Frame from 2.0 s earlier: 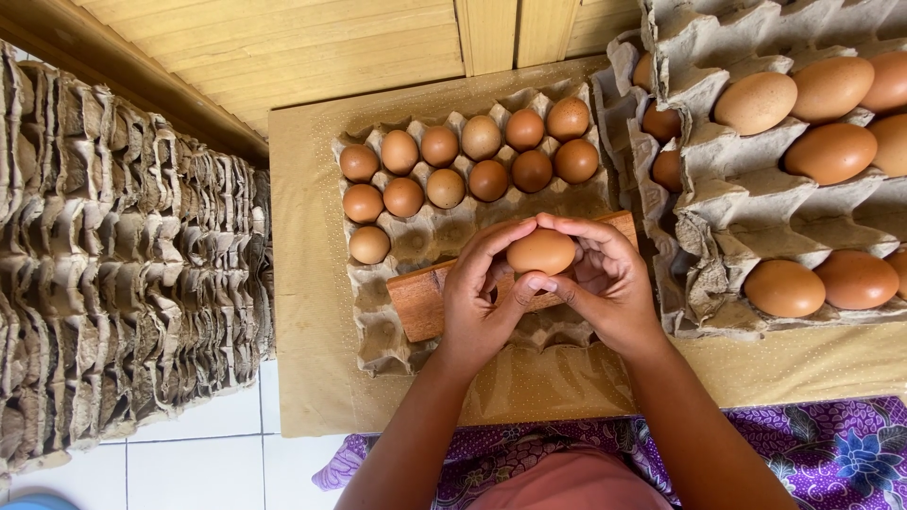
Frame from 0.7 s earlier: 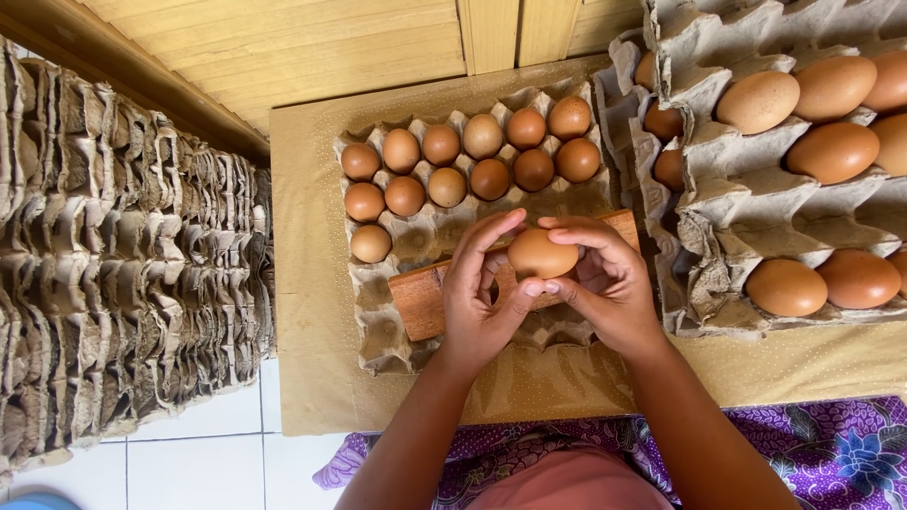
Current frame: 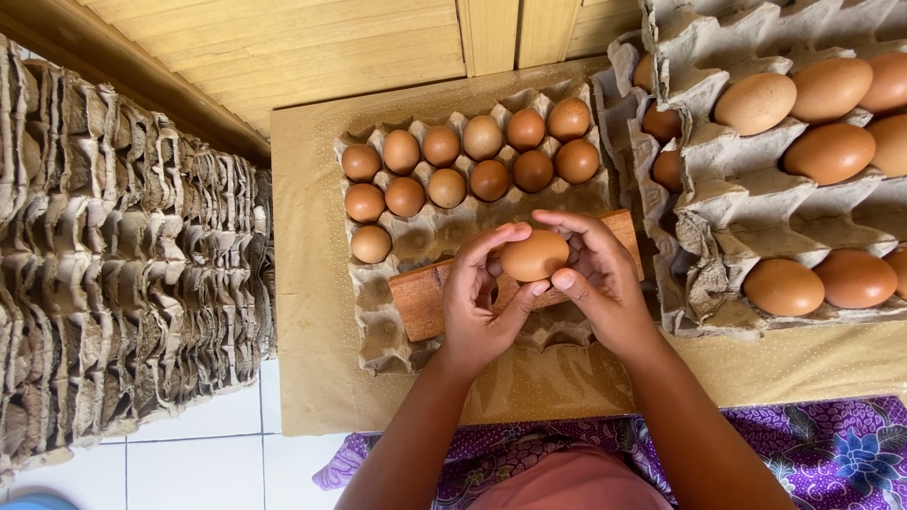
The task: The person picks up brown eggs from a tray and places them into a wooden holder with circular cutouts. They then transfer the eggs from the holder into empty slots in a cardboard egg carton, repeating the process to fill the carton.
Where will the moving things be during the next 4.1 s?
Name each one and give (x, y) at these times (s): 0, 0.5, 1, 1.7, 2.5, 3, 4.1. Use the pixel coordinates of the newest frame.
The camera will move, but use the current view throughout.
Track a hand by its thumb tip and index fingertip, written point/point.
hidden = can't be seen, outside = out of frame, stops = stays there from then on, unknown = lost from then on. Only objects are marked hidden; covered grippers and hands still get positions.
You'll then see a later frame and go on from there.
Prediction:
left hand: (542, 281)/(509, 226) (532, 279)/(509, 227) (538, 272)/(517, 218) (541, 281)/(508, 228) (542, 275)/(514, 213) (536, 276)/(498, 213) (524, 274)/(500, 210)
right hand: (554, 272)/(543, 215) (544, 273)/(546, 218) (538, 277)/(545, 232) (540, 274)/(538, 219) (536, 278)/(543, 232) (546, 276)/(550, 216) (542, 274)/(540, 242)

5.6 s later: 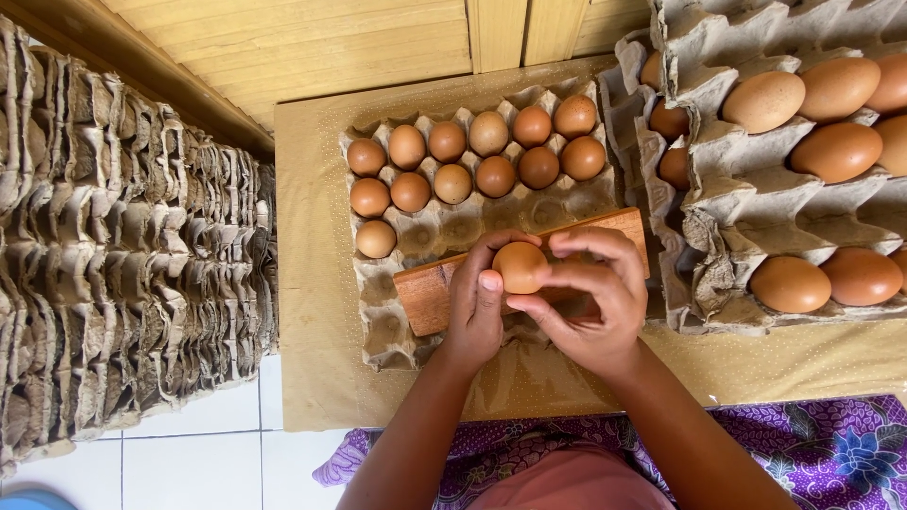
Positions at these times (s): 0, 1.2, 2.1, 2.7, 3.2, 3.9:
brown egg: (520, 266) (547, 254) (546, 244) (558, 249) stops
left hand: (486, 269)/(530, 237) (559, 273)/(523, 209) (549, 273)/(509, 218) (558, 277)/(529, 223) (545, 269)/(536, 210) (560, 275)/(535, 222)
right hand: (518, 297)/(533, 270) (530, 288)/(559, 222) (582, 266)/(567, 223) (574, 261)/(566, 212) (558, 277)/(574, 216) (570, 281)/(576, 219)

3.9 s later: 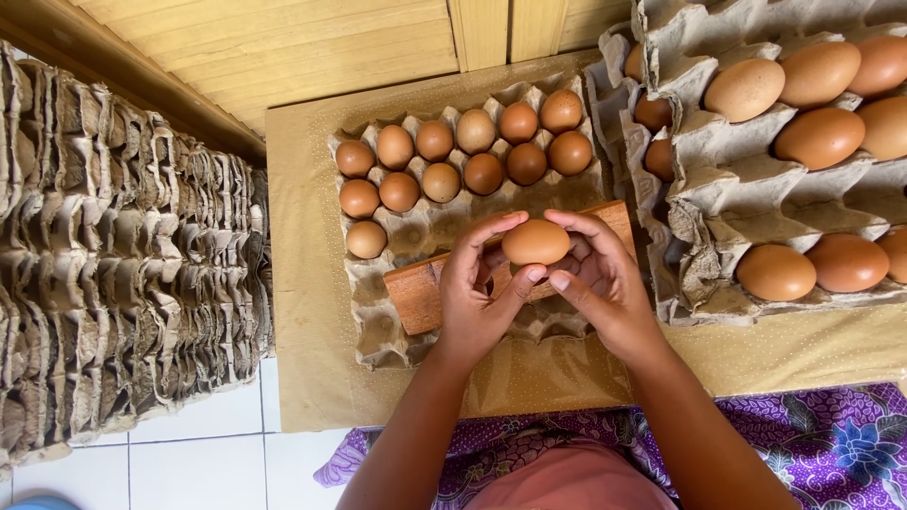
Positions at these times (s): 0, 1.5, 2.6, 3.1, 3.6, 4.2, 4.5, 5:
left hand: (541, 268)/(515, 217) (530, 262)/(506, 213) (522, 266)/(509, 206) (532, 262)/(516, 211) (538, 274)/(519, 234) (533, 267)/(511, 210) (546, 276)/(524, 210) (531, 269)/(509, 204)
right hand: (553, 274)/(558, 213) (547, 253)/(547, 194) (537, 269)/(554, 216) (537, 270)/(557, 209) (555, 250)/(551, 209) (559, 247)/(564, 204) (562, 248)/(571, 221) (531, 283)/(545, 218)

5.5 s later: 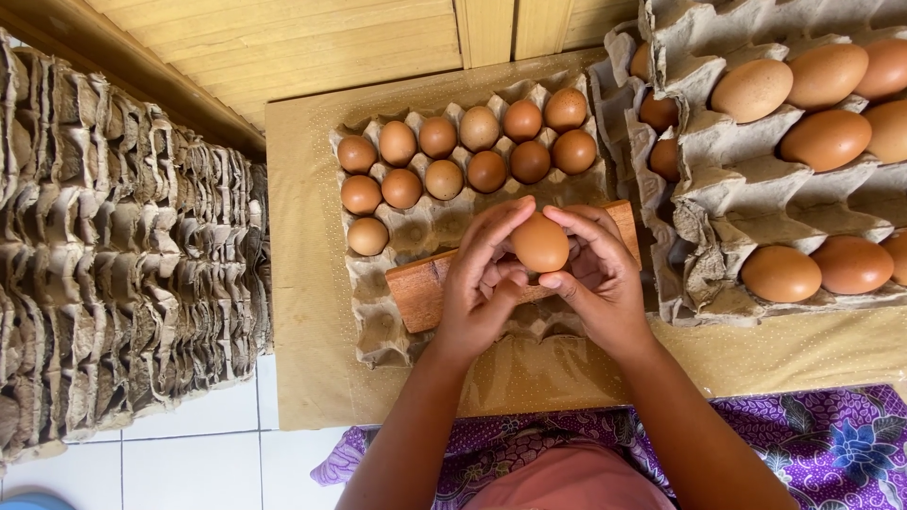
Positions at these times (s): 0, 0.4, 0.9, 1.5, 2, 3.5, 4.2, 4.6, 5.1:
brown egg: (540, 242) (541, 246) (540, 246) (533, 244) (539, 252) (536, 239) (537, 240) (535, 244) (641, 200)
left hand: (528, 271)/(521, 208) (553, 276)/(531, 213) (553, 275)/(533, 214) (540, 265)/(531, 214) (520, 255)/(533, 221) (538, 262)/(525, 207) (525, 254)/(528, 210) (516, 248)/(532, 211) (488, 254)/(488, 202)
right hand: (544, 273)/(557, 213) (574, 257)/(550, 209) (575, 235)/(546, 213) (577, 248)/(559, 206) (523, 287)/(546, 218) (594, 239)/(552, 194) (548, 267)/(536, 198) (538, 270)/(526, 204) (634, 237)/(655, 158)

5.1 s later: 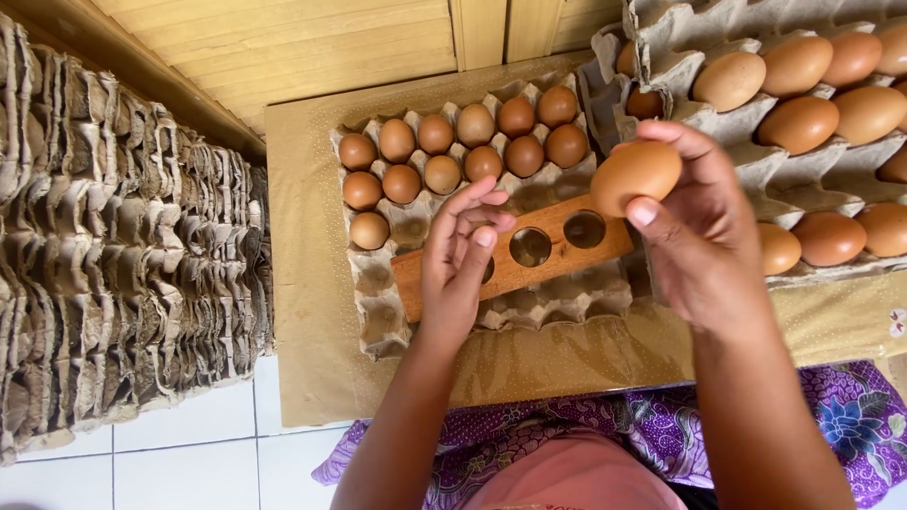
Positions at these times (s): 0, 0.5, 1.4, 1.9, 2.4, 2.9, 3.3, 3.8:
brown egg: (635, 177) (604, 211) (575, 223) (575, 220) stops
left hand: (492, 233)/(490, 185) (504, 307)/(465, 226) (494, 293)/(451, 236) (492, 295)/(454, 234) (495, 293)/(457, 234) stops
right hand: (630, 211)/(647, 136) (611, 241)/(584, 191) (572, 247)/(564, 198) (573, 245)/(588, 181) (572, 254)/(625, 181) (562, 260)/(611, 203) (563, 240)/(587, 199) (570, 276)/(607, 251)

